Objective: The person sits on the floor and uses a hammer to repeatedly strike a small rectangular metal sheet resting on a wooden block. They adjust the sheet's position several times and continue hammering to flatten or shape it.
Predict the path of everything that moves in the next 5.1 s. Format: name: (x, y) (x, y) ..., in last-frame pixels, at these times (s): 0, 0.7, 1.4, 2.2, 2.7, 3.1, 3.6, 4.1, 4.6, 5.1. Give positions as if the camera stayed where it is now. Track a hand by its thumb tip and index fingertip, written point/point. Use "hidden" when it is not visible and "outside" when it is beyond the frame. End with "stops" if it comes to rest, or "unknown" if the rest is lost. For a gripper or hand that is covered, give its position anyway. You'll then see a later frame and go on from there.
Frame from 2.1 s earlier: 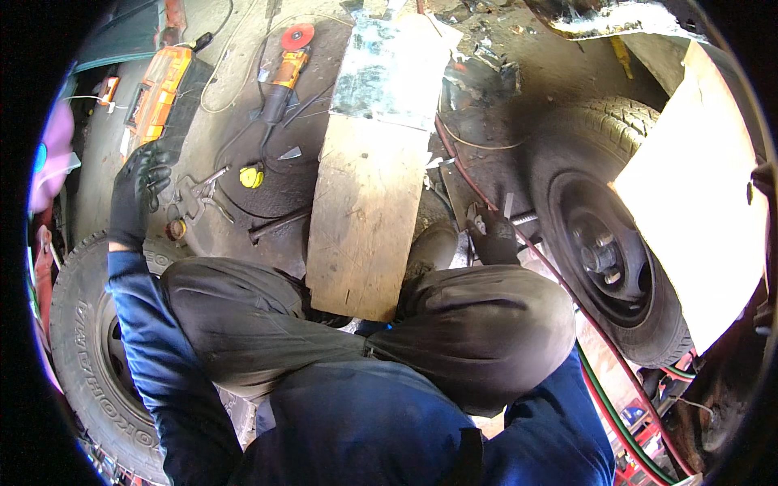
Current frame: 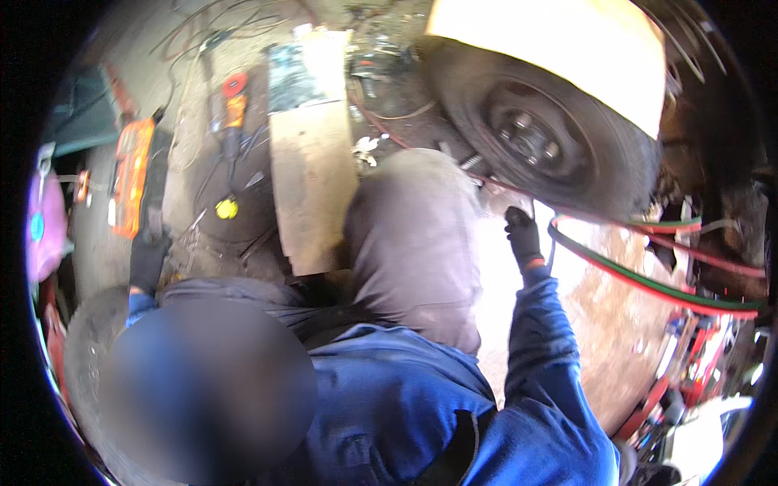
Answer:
steel hammer with pointed peen: (470, 162) (470, 162) (484, 166) (499, 171) (430, 103) (362, 98) (352, 103) (352, 106) (352, 110) (357, 90)
flat steel chisel bar: hidden hidden (179, 212) (223, 93) (279, 63) (278, 76) (258, 104) (253, 55) (277, 60) (279, 63)
rectangular shiny metal sheet: (306, 74) (306, 74) (306, 74) (306, 74) (306, 74) (307, 76) (292, 86) (293, 85) (291, 90) (291, 90)
left hand: (163, 238)/(160, 232) (164, 242)/(164, 237) (183, 225)/(174, 203) (234, 100)/(233, 110) (300, 62)/(289, 77) (301, 72)/(291, 100) (279, 98)/(275, 123) (269, 66)/(253, 63) (288, 83)/(278, 72) (279, 82)/(265, 62)
right hand: (508, 213)/(505, 212) (443, 228)/(444, 220) (452, 180)/(451, 165) (497, 180)/(500, 169) (417, 112)/(429, 112) (343, 110)/(349, 109) (334, 116)/(343, 114) (338, 121)/(342, 98) (337, 120)/(346, 119) (343, 103)/(342, 84)

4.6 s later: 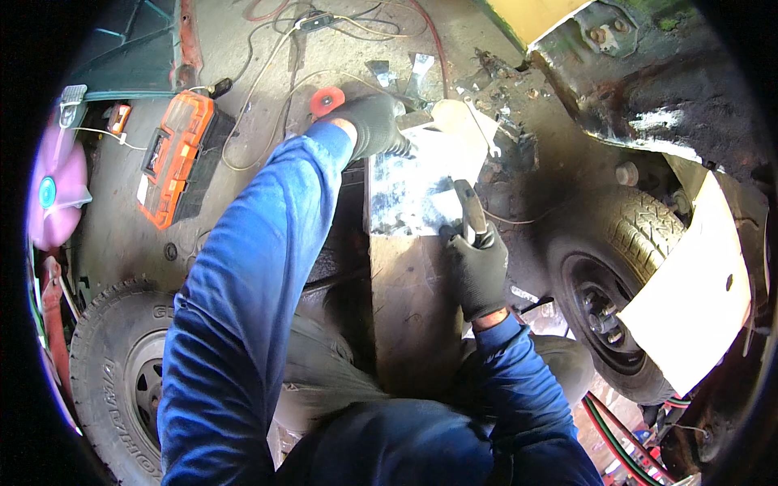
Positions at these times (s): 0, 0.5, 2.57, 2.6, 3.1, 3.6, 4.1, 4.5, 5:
steel hammer with pointed peen: (469, 230) (504, 258) (497, 292) (498, 292) (498, 281) (515, 255) (543, 231) (495, 234) (643, 189)
flat steel chisel bar: (396, 109) (403, 126) (397, 141) (398, 141) (403, 130) (399, 124) (417, 145) (416, 139) (427, 149)
left hand: (404, 151)/(390, 121) (397, 155)/(385, 113) (379, 176)/(375, 165) (380, 178)/(376, 165) (384, 171)/(383, 154) (385, 170)/(390, 149) (393, 173)/(397, 155) (395, 168)/(401, 152) (396, 172)/(399, 159)
right hand: (449, 233)/(459, 235) (488, 278)/(491, 241) (485, 326)/(480, 324) (485, 327)/(480, 324) (485, 322)/(484, 305) (505, 319)/(511, 273) (528, 332)/(547, 252) (507, 316)/(521, 247) (592, 341)/(645, 243)

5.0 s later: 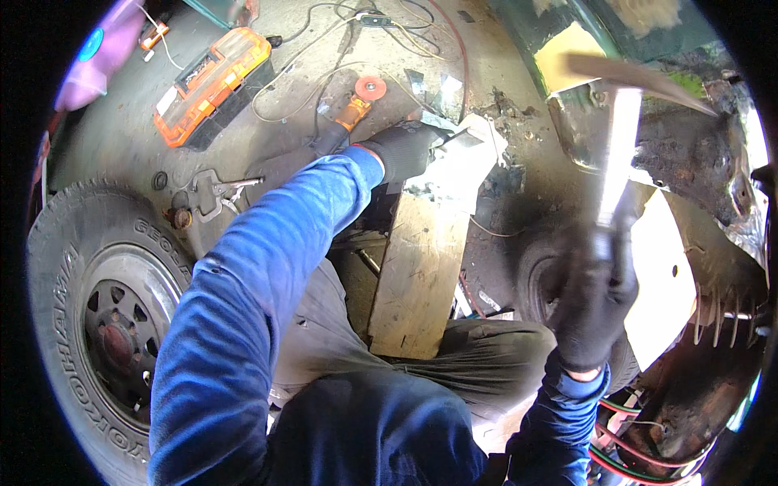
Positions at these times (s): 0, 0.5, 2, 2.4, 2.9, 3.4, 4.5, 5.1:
steel hammer with pointed peen: (614, 170) (538, 199) (533, 192) (673, 177) (532, 186) (647, 191) (640, 183) (546, 200)
flat steel chisel bar: (456, 145) (444, 130) (463, 141) (452, 133) (461, 141) (468, 139) (461, 136) (478, 147)
left hand: (429, 154)/(429, 147) (427, 149)/(427, 145) (435, 151)/(430, 139) (439, 150)/(436, 140) (442, 148)/(444, 135) (444, 154)/(441, 146) (446, 150)/(444, 142) (448, 156)/(455, 144)
right hand: (592, 241)/(615, 192) (539, 251)/(552, 207) (537, 229)/(546, 182) (651, 222)/(667, 184) (534, 227)/(546, 190) (593, 226)/(630, 184) (619, 232)/(639, 194) (555, 239)/(572, 203)

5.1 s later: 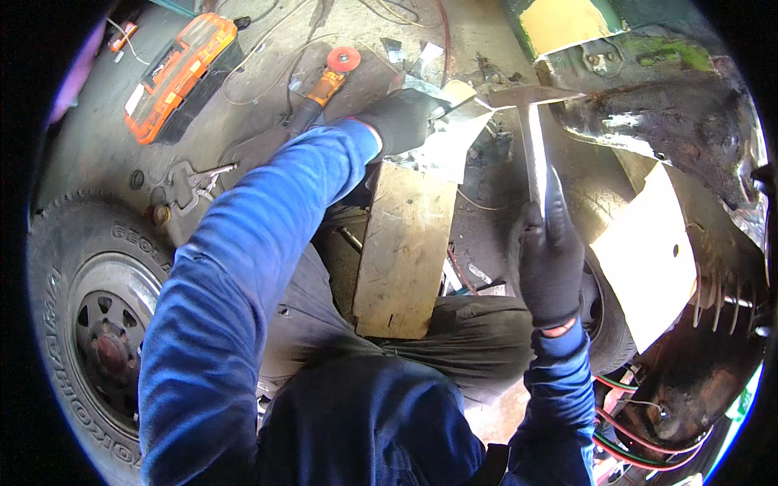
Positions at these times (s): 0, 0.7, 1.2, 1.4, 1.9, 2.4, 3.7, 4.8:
steel hammer with pointed peen: (536, 170) (602, 173) (577, 179) (719, 209) (666, 188) (603, 190) (494, 190) (655, 186)
flat steel chisel bar: (459, 114) (451, 108) (454, 111) (455, 111) (457, 111) (459, 112) (424, 87) (478, 120)
left hand: (427, 124)/(435, 111) (434, 125)/(433, 117) (435, 128)/(440, 118) (438, 129)/(438, 118) (443, 134)/(437, 115) (447, 133)/(442, 125) (406, 111)/(403, 106) (453, 131)/(450, 121)
right hand: (547, 213)/(565, 174) (582, 223)/(601, 188) (564, 227)/(591, 183) (678, 249)/(694, 211) (641, 242)/(658, 202) (584, 241)/(606, 195) (489, 218)/(501, 199) (612, 232)/(630, 201)

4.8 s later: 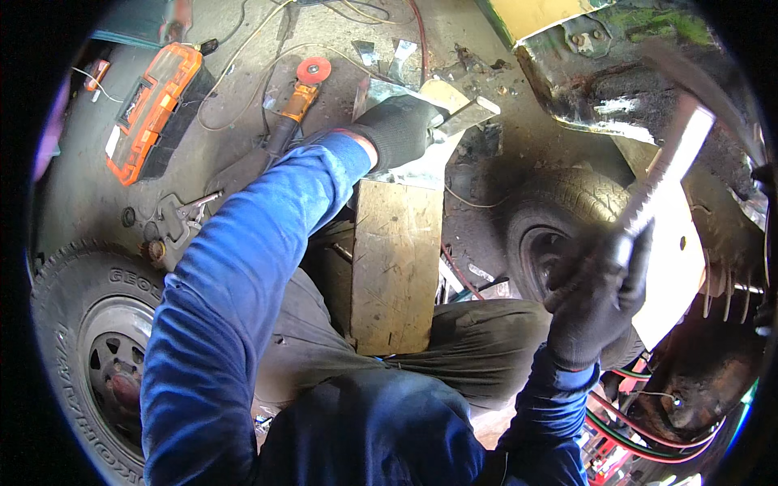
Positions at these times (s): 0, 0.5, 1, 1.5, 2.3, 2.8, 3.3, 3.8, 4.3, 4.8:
steel hammer with pointed peen: (659, 185) (545, 212) (531, 187) (483, 213) (452, 221) (450, 217) (445, 221) (447, 220) (535, 192) (568, 173)
flat steel chisel bar: (459, 120) (441, 112) (458, 119) (358, 61) (344, 63) (339, 57) (423, 103) (411, 101) (435, 110) (428, 110)
rectangular shiny metal sheet: (405, 139) (405, 139) (405, 139) (405, 139) (393, 137) stops
left hand: (433, 136)/(430, 124) (429, 137)/(423, 124) (440, 137)/(433, 125) (376, 76)/(379, 74) (353, 76)/(354, 72) (347, 71)/(351, 68) (407, 132)/(401, 121) (398, 127)/(397, 119) (420, 137)/(410, 126) (412, 135)/(405, 119)
right hand: (612, 241)/(632, 201) (533, 263)/(546, 224) (526, 241)/(539, 202) (478, 243)/(481, 224) (453, 264)/(468, 232) (451, 263)/(461, 230) (447, 255)/(452, 231) (449, 254)/(453, 229) (534, 254)/(550, 200) (559, 233)/(584, 180)

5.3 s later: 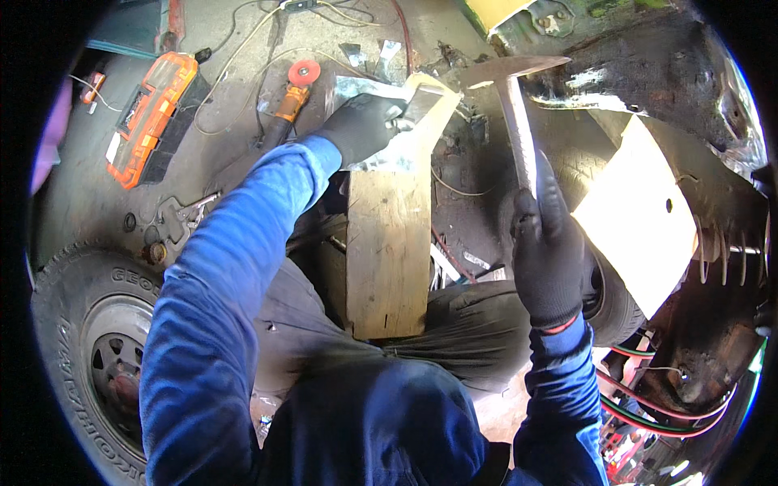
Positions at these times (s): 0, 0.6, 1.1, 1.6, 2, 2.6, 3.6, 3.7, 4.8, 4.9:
steel hammer with pointed peen: (521, 152) (566, 148) (534, 164) (637, 142) (509, 157) (513, 153) (648, 151) (655, 149) (430, 197) (432, 195)
flat steel chisel bar: (418, 107) (407, 96) (404, 93) (425, 99) (427, 104) (435, 106) (440, 112) (443, 113) (320, 58) (326, 63)
left hand: (408, 135)/(396, 117) (397, 120)/(388, 111) (396, 117)/(391, 110) (408, 123)/(406, 116) (411, 123)/(405, 116) (415, 126)/(411, 116) (423, 131)/(413, 119) (424, 131)/(415, 119) (333, 59)/(337, 63) (337, 66)/(342, 68)
right hand: (524, 199)/(541, 155) (557, 202)/(575, 160) (529, 216)/(545, 178) (613, 201)/(634, 154) (513, 202)/(530, 161) (524, 203)/(538, 159) (589, 202)/(620, 159) (590, 203)/(622, 163) (434, 230)/(444, 204) (436, 229)/(446, 204)

